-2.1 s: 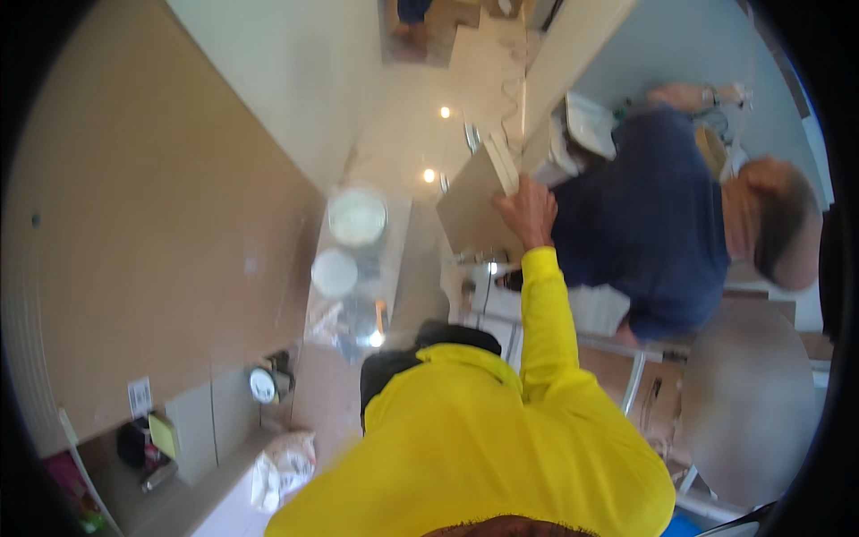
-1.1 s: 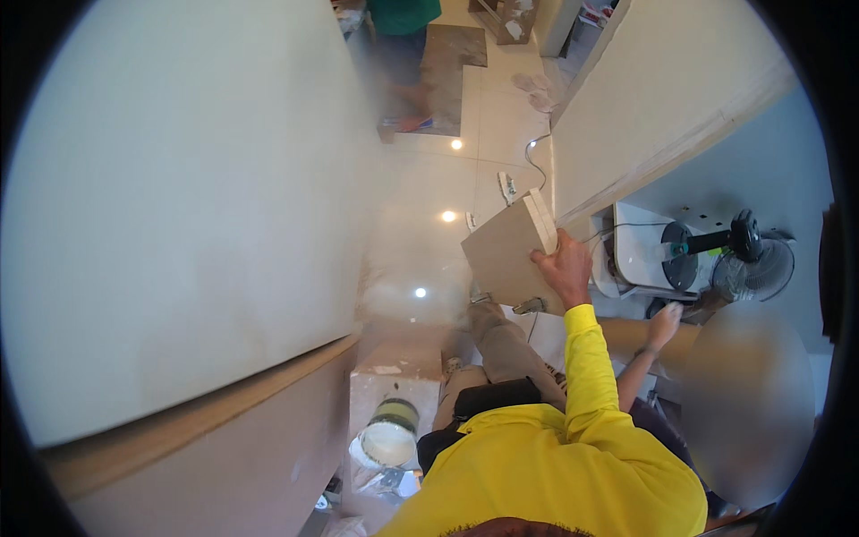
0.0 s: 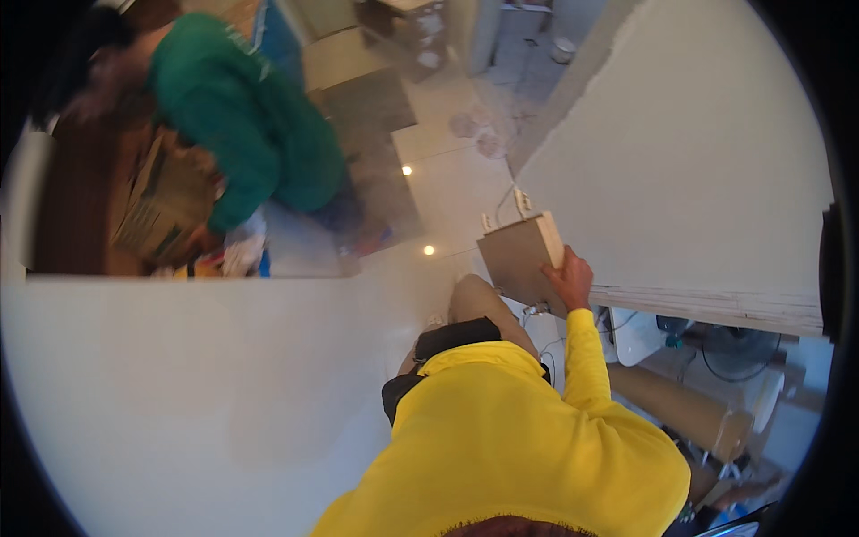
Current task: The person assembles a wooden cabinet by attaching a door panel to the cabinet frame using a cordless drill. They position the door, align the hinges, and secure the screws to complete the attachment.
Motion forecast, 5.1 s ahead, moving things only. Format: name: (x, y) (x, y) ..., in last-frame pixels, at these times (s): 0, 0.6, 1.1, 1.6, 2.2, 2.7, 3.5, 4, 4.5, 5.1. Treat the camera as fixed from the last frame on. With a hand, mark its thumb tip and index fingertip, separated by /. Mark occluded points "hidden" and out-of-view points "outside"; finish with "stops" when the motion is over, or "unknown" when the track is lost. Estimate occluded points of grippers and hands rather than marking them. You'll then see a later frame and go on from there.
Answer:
light wood cabinet door with hinges: (519, 264) (509, 152) (510, 60) (542, 22) (585, 54) (604, 73) (611, 81) stops
light wood cabinet door with hinges: (554, 238) (528, 134) (531, 53) (566, 24) hidden hidden hidden hidden hidden hidden
black and yellow cordless drill: hidden hidden hidden (378, 66) (466, 18) outside (601, 8) (594, 7) (599, 16) (627, 24)
left hand: (388, 386)/(385, 390) (369, 246)/(363, 255) (370, 130)/(364, 138) (380, 71)/(375, 77) (464, 19)/(450, 19) outside (593, 2)/(592, 1) (587, 1)/outside (592, 8)/(591, 9) (620, 21)/(617, 17)
right hand: (543, 266)/(562, 257) (523, 157)/(537, 152) (522, 62)/(537, 63) (549, 27)/(564, 34) (586, 57)/(601, 69) (602, 76)/(617, 90) (606, 80)/(614, 92) (604, 84)/(612, 95) (607, 80)/(612, 92) (605, 76)/(610, 87)

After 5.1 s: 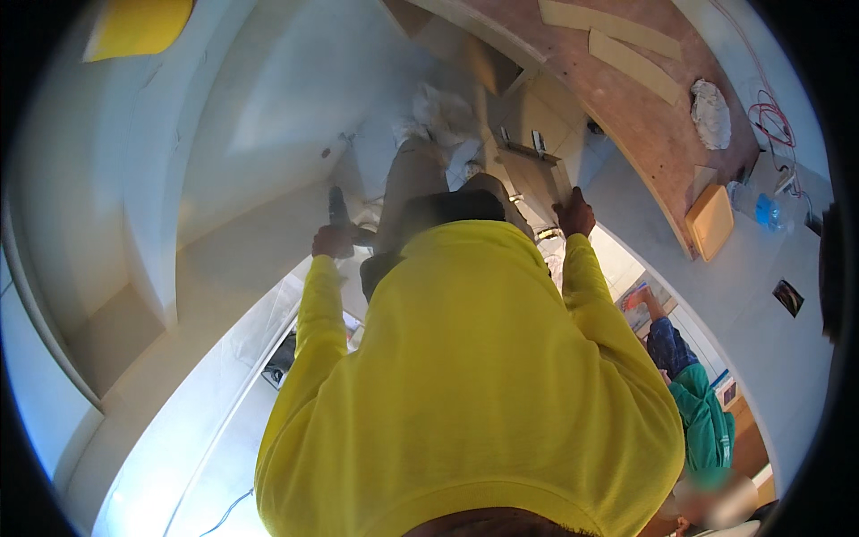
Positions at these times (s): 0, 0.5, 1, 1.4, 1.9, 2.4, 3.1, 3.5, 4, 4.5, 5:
light wood cabinet door with hinges: (534, 185) (560, 198) (569, 207) (589, 225) (572, 219) (550, 190) (546, 185) (561, 201) (564, 205) (578, 204) (580, 210)
light wood cabinet door with hinges: hidden hidden hidden hidden hidden hidden hidden hidden (611, 214) (622, 227) (621, 227)
black and yellow cordless drill: (341, 217) (392, 251) (387, 229) (383, 211) (395, 234) (349, 227) (338, 245) (332, 225) (358, 195) (401, 155) (491, 117)
left hand: (355, 232)/(340, 237) (389, 266)/(386, 266) (398, 269)/(395, 269) (399, 223)/(386, 228) (409, 246)/(400, 248) (364, 242)/(345, 247) (351, 253)/(333, 262) (344, 241)/(324, 242) (365, 221)/(349, 210) (410, 184)/(398, 172) (505, 127)/(500, 136)
right hand: (553, 206)/(571, 194) (572, 228)/(590, 215) (576, 245)/(596, 236) (594, 258)/(605, 258) (580, 247)/(599, 237) (567, 208)/(588, 204) (567, 203)/(585, 201) (582, 223)/(601, 219) (593, 224)/(610, 225) (590, 224)/(613, 219) (493, 172)/(508, 126)

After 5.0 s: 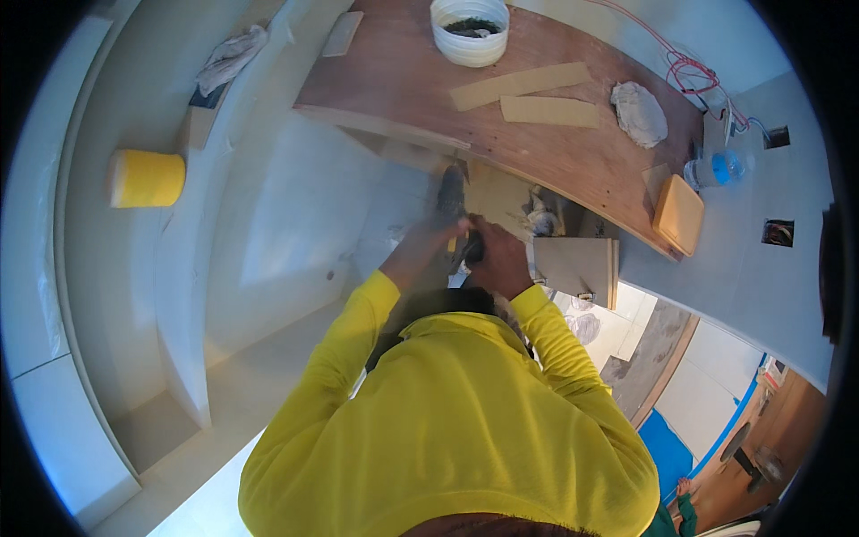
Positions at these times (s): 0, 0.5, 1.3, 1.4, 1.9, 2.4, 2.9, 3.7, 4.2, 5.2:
black and yellow cordless drill: (454, 215) (440, 200) (425, 293) (428, 301) (448, 319) (440, 282) (420, 173) (429, 152) stops
short yellow pencil: hidden hidden hidden hidden hidden (363, 230) (394, 180) (413, 152) (422, 152) hidden
handful of small screws: hidden hidden hidden hidden hidden (357, 216) (389, 179) hidden hidden hidden
left hand: (463, 221)/(465, 229) (374, 266)/(374, 263) (346, 289)/(348, 285) (349, 291)/(351, 286) (351, 320)/(350, 322) (358, 209)/(372, 208) (393, 167)/(396, 165) (409, 142)/(414, 138) (410, 141)/(413, 137) (400, 139)/(404, 137)
right hand: (469, 262)/(471, 218) (473, 237)/(462, 195) (424, 331)/(432, 302) (428, 333)/(437, 304) (443, 356)/(447, 322) (444, 305)/(448, 279) (426, 191)/(437, 175) (440, 154)/(446, 145) (423, 157)/(425, 154) (429, 202)/(430, 196)

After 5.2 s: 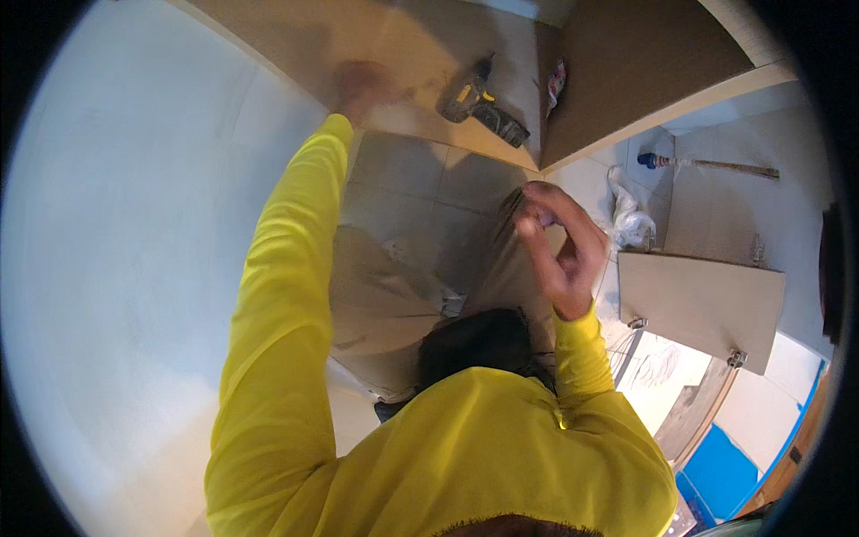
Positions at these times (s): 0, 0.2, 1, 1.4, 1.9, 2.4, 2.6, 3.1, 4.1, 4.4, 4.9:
light wood cabinet door with hinges: (699, 309) (699, 309) (699, 309) (699, 309) (699, 309) (710, 293) (711, 291) (700, 306) (637, 314) (668, 307) (697, 370)
left hand: (389, 84)/(396, 80) (386, 105)/(392, 104) (351, 102)/(357, 93) (368, 107)/(372, 95) (367, 128)/(374, 121) (383, 128)/(389, 122) (382, 131)/(389, 124) (429, 140)/(434, 134) (647, 289)/(647, 284) (661, 368)/(658, 355) (653, 458)/(704, 405)
right hand: (525, 217)/(528, 200) (546, 382)/(561, 340) (612, 489)/(540, 482) outside/(685, 536) (720, 282)/(743, 270) (751, 334)/(778, 339) (751, 331)/(779, 334) (749, 296)/(768, 302) (646, 492)/(680, 456) (724, 351)/(723, 336) (745, 356)/(736, 332)

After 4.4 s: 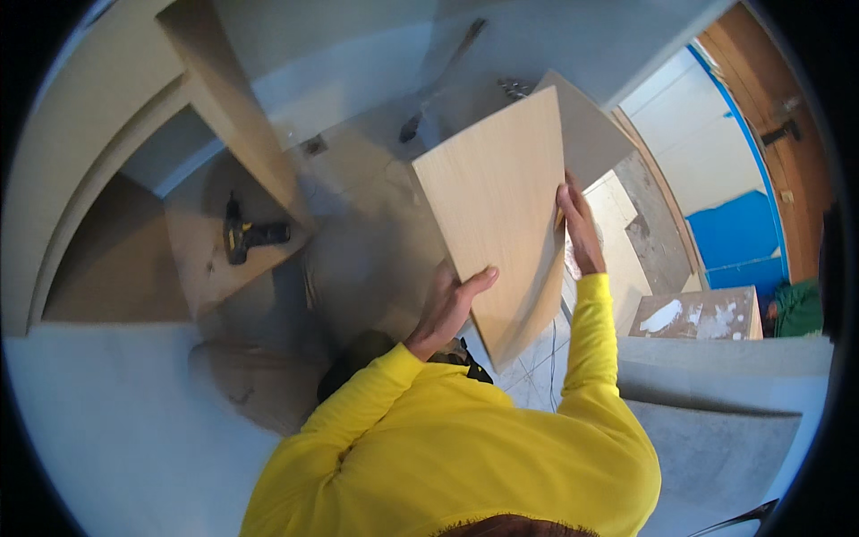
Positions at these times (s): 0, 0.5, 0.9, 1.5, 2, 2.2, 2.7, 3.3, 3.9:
light wood cabinet door with hinges: (502, 215) (565, 222) (490, 189) (416, 168) (406, 151) (414, 151) (257, 136) (133, 260) (181, 219)
left hand: (494, 272)/(493, 263) (546, 333)/(539, 257) (564, 132)/(544, 85) (322, 48)/(302, 102) (273, 332)/(268, 315) (307, 306)/(287, 255) (206, 334)/(181, 302) (87, 353)/(98, 352) (107, 281)/(123, 252)
right hand: (562, 189)/(557, 179) (584, 169)/(552, 168) (559, 144)/(530, 150) (532, 141)/(521, 164) (531, 128)/(517, 144) (533, 117)/(514, 127) (504, 78)/(458, 101) (196, 238)/(191, 206) (244, 184)/(245, 173)

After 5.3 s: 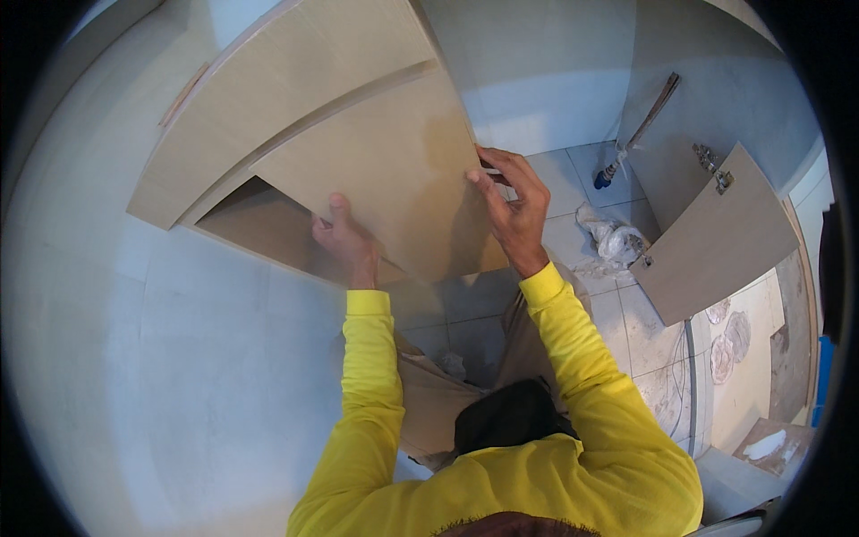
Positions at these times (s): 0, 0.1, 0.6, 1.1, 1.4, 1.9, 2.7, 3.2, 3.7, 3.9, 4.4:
light wood cabinet door with hinges: (392, 175) (391, 173) (389, 177) (375, 184) (378, 183) (379, 183) (375, 189) (381, 189) (423, 165) (429, 167) (431, 173)
left hand: (337, 193)/(329, 186) (333, 192)/(326, 187) (316, 194)/(320, 188) (312, 200)/(321, 196) (320, 199)/(325, 193) (320, 198)/(324, 193) (315, 201)/(319, 194) (319, 206)/(311, 202) (358, 180)/(304, 135) (363, 182)/(315, 136) (364, 178)/(320, 132)
right hand: (474, 177)/(482, 151) (479, 193)/(493, 162) (494, 261)/(489, 258) (497, 266)/(492, 258) (501, 265)/(495, 258) (501, 265)/(496, 262) (501, 266)/(498, 263) (496, 269)/(488, 265) (513, 254)/(504, 250) stops

